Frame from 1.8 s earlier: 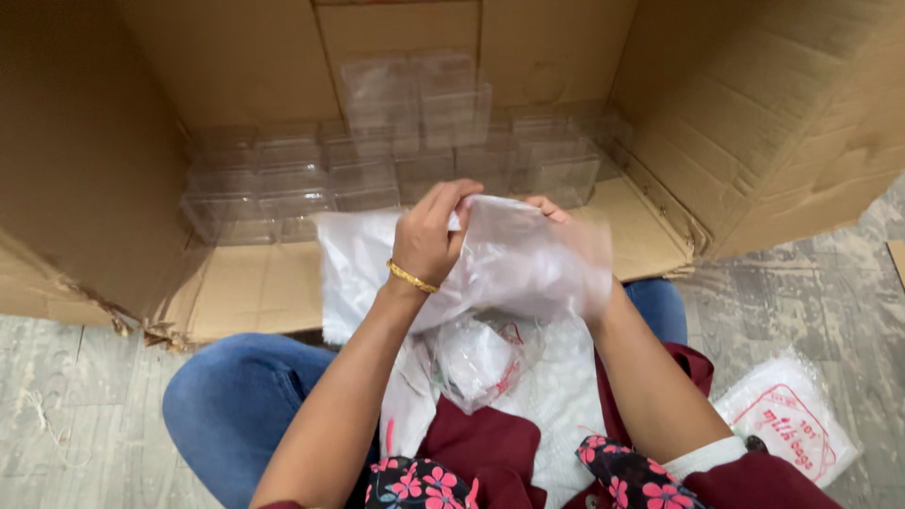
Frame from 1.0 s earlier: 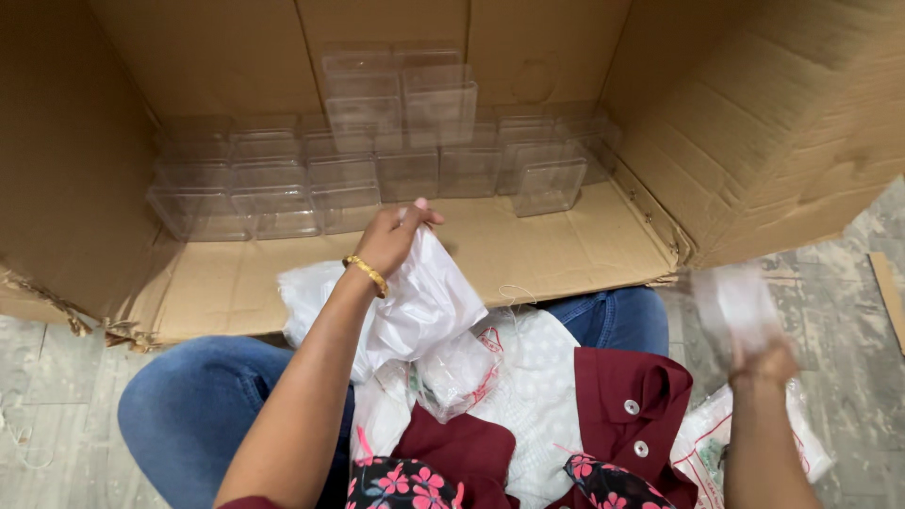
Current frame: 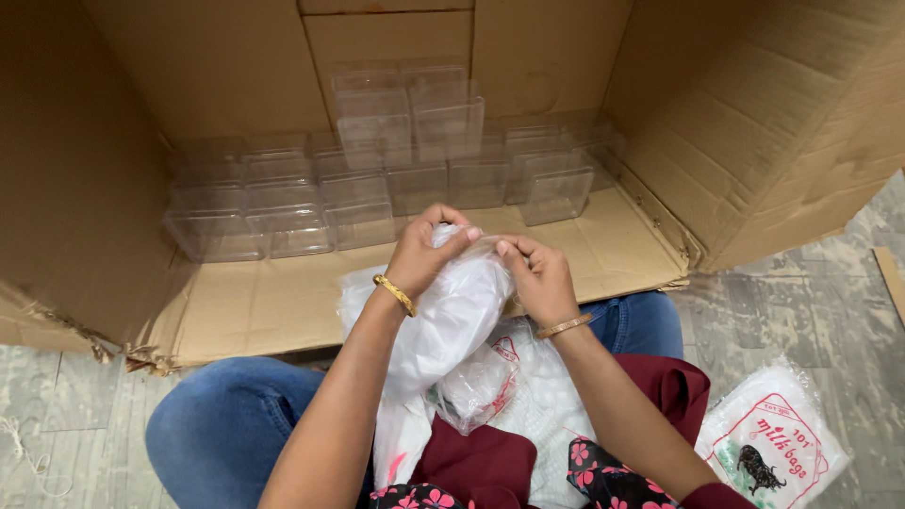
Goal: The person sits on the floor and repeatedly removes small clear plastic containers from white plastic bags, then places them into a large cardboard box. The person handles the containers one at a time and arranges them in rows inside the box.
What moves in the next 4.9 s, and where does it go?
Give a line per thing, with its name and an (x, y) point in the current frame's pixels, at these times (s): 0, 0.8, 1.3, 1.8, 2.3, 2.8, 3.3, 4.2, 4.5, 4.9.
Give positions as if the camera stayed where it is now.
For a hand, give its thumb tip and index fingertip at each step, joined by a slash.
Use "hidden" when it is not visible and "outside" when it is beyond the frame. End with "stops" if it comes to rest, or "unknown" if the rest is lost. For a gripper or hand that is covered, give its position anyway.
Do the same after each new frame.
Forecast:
bunch of white plastic bags: (438, 311) (478, 263) (422, 332) (422, 309) (442, 335) (438, 320) (432, 314) (411, 327) (413, 338) (423, 322)
clear plastic container: (556, 191) (561, 201) (536, 291) (511, 389) (754, 306) hidden hidden hidden hidden hidden
thin translucent plastic bag: hidden (560, 236) (539, 330) (510, 361) (755, 309) hidden hidden hidden hidden hidden
left hand: (475, 233)/(466, 234) (519, 188)/(515, 168) (489, 271)/(494, 272) (535, 236)/(522, 249) (486, 265)/(492, 257) (464, 239)/(475, 231) (449, 226)/(454, 235) (420, 236)/(427, 232) (418, 238)/(425, 227) (416, 231)/(423, 207)
right hand: (503, 247)/(493, 243) (604, 182)/(591, 159) (577, 270)/(575, 262) (557, 332)/(533, 323) (815, 333)/(789, 322) (775, 284)/(806, 283) (485, 254)/(474, 252) (449, 245)/(449, 239) (444, 241)/(448, 235) (449, 231)/(445, 214)

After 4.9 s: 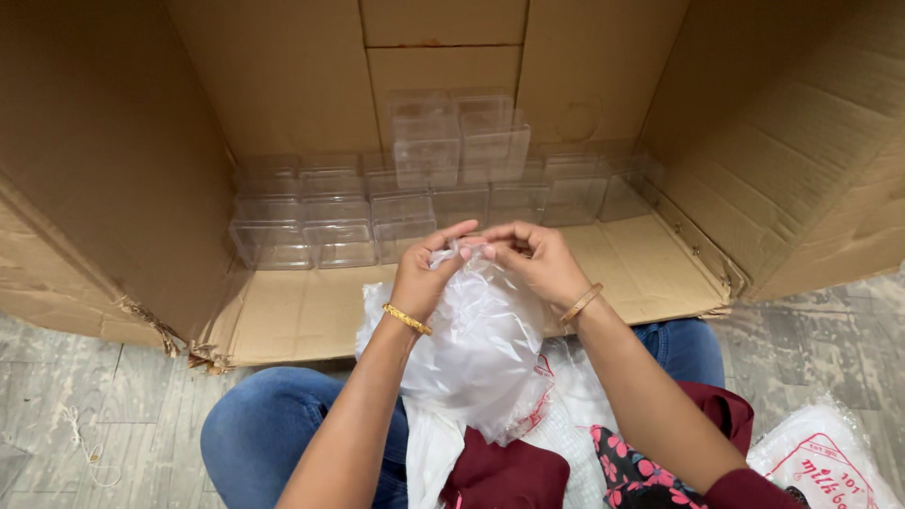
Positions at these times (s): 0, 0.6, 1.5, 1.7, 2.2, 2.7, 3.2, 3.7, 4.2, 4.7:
bunch of white plastic bags: (467, 336) (474, 330) (451, 304) (451, 314) (442, 341) (455, 317) (462, 312) (462, 313) (463, 324) (436, 311)
clear plastic container: (404, 226) (404, 226) (473, 263) (483, 274) (492, 321) outside hidden hidden hidden hidden
thin translucent plastic bag: hidden hidden (476, 274) (479, 288) (485, 317) outside hidden hidden hidden hidden
left hand: (464, 249)/(471, 226) (442, 236)/(455, 249) (429, 242)/(436, 230) (440, 247)/(447, 249) (461, 244)/(459, 239) (455, 237)/(459, 226) (452, 231)/(464, 231) (461, 233)/(449, 247) (448, 232)/(450, 243) (387, 215)/(396, 234)
right hand: (495, 250)/(491, 234) (510, 233)/(501, 247) (510, 227)/(498, 217) (513, 236)/(502, 238) (502, 262)/(473, 276) outside outside (489, 254)/(484, 253) (487, 233)/(481, 236) (493, 219)/(490, 248)

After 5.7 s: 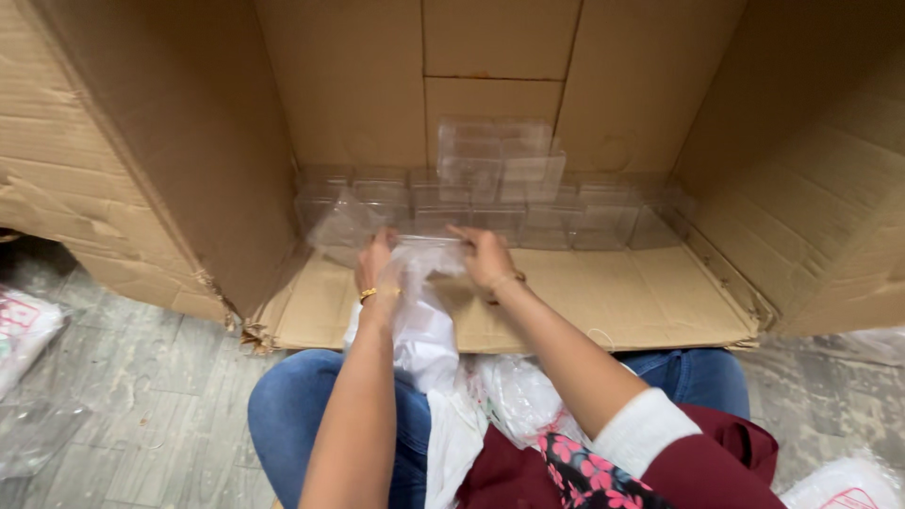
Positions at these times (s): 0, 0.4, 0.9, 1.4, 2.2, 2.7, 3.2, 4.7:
bunch of white plastic bags: (421, 318) (457, 337) (436, 354) (364, 316) (394, 307) (398, 302) (413, 294) (408, 255)
clear plastic container: (431, 262) (510, 278) (526, 334) outside hidden hidden hidden hidden
clear plastic container: (344, 230) (344, 230) (344, 230) (326, 226) (458, 238) (489, 235) stops
clear plastic container: (532, 174) (532, 174) (532, 174) (532, 174) (532, 174) (532, 174) (532, 172) (561, 238)
thin translucent plastic bag: (428, 276) (499, 284) (522, 327) (904, 409) hidden hidden hidden hidden
left hand: (404, 252)/(396, 235) (457, 260)/(458, 264) (485, 258)/(482, 254) (354, 226)/(333, 195) (438, 232)/(431, 209) (434, 231)/(433, 189) (446, 219)/(429, 170) (458, 193)/(443, 121)
right hand: (471, 250)/(450, 221) (525, 256)/(520, 256) (525, 271)/(498, 284) outside (874, 246)/(887, 233) (557, 235)/(559, 187) (559, 248)/(559, 209) (578, 246)/(580, 216)

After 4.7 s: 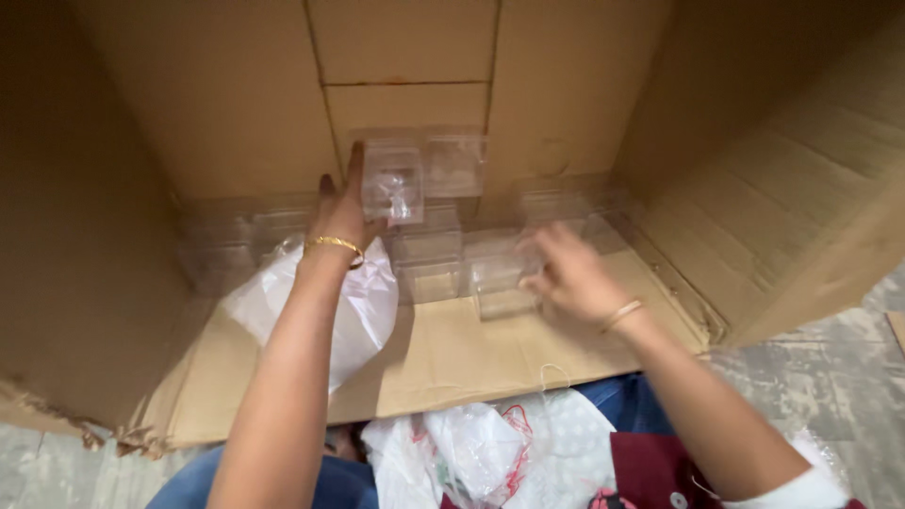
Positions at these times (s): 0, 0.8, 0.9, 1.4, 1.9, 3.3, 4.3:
bunch of white plastic bags: (332, 304) (367, 378) (374, 387) (381, 433) (339, 395) (246, 328) (335, 435)
clear plastic container: (393, 187) (414, 275) (419, 273) (440, 341) (447, 329) stops
clear plastic container: (554, 212) (549, 233) (557, 233) (546, 349) (525, 353) stops
clear plastic container: (454, 163) (454, 163) (454, 163) (454, 163) (454, 163) (454, 163) (411, 177)
clear plastic container: hidden hidden hidden (600, 222) (599, 227) (567, 203) hidden
left hand: (384, 223)/(354, 140) (395, 293)/(384, 206) (406, 311)/(393, 224) (426, 360)/(414, 277) (362, 313)/(355, 252) (239, 277)/(215, 211) (362, 367)/(347, 278)
right hand: (525, 279)/(525, 244) (568, 264)/(550, 183) (576, 259)/(567, 177) (570, 368)/(526, 264) (576, 244)/(603, 201) (399, 257)/(372, 224) (430, 196)/(431, 105)

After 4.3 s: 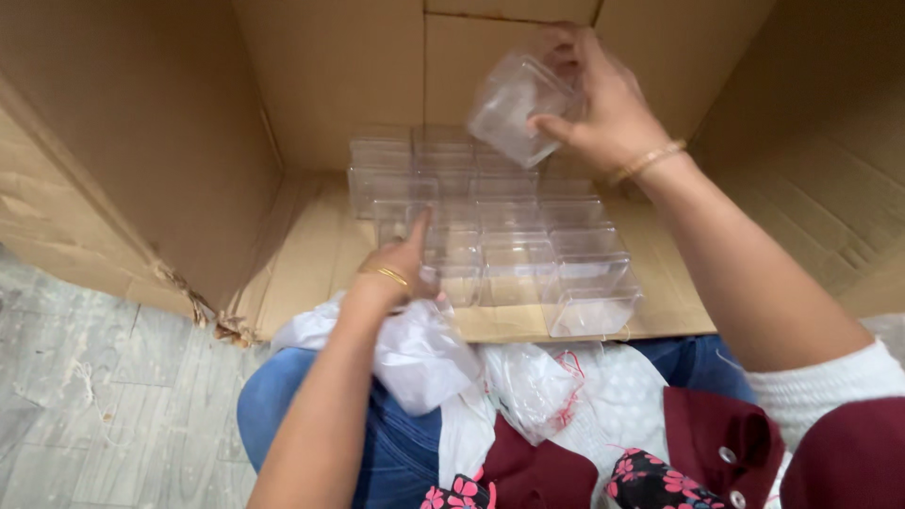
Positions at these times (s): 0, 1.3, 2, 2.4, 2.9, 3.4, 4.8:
bunch of white plastic bags: (403, 353) (353, 295) (347, 284) (358, 288) (371, 389) (549, 412) (570, 399)
clear plastic container: (520, 109) (458, 323) stops
clear plastic container: hidden (664, 174) (679, 196) (563, 322) (567, 317) (553, 320) (553, 320)
left hand: (433, 296)/(424, 212) (360, 213)/(355, 172) (351, 201)/(348, 173) (372, 194)/(359, 162) (413, 319)/(410, 279) (559, 289)/(552, 298) (582, 314)/(592, 292)
right hand: (531, 132)/(550, 38) (672, 192)/(681, 164) (727, 221)/(745, 164) (589, 355)/(590, 289) (589, 337)/(595, 271) (606, 308)/(591, 280) (678, 305)/(669, 274)

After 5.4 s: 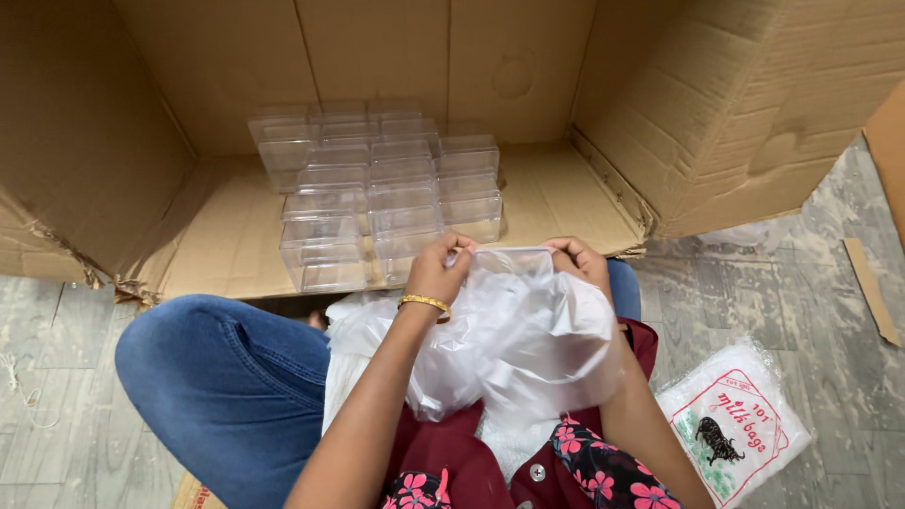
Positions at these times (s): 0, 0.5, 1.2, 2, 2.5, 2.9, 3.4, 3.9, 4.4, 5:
bunch of white plastic bags: (445, 336) (415, 342) (483, 342) (468, 340) (426, 345) (422, 322) (441, 336) (460, 332) (448, 331) (456, 335)
clear plastic container: (409, 243) (409, 243) (409, 243) (409, 243) (409, 243) (412, 255) (482, 301) (627, 255) (835, 211) (879, 197)
clear plastic container: (552, 332) (529, 364) (733, 235) (748, 238) stops
thin translucent plastic bag: (544, 328) (523, 350) (733, 235) (748, 238) stops
thin translucent plastic bag: hidden hidden hidden hidden (441, 316) (414, 308) (472, 308) (623, 254) (836, 208) (876, 195)
left hand: (472, 250)/(473, 249) (507, 255)/(506, 251) (502, 258)/(515, 259) (482, 244)/(472, 263) (418, 257)/(409, 264) (384, 254)/(384, 227) (429, 265)/(431, 254) (466, 234)/(467, 222) (445, 235)/(458, 238) (458, 241)/(467, 239)
right hand: (551, 255)/(543, 251) (556, 300)/(520, 302) (742, 239)/(751, 235) (516, 272)/(504, 269) (525, 246)/(519, 253) (470, 246)/(445, 214) (503, 249)/(504, 245) (696, 270)/(677, 255) (861, 229)/(839, 220) (487, 256)/(479, 251)

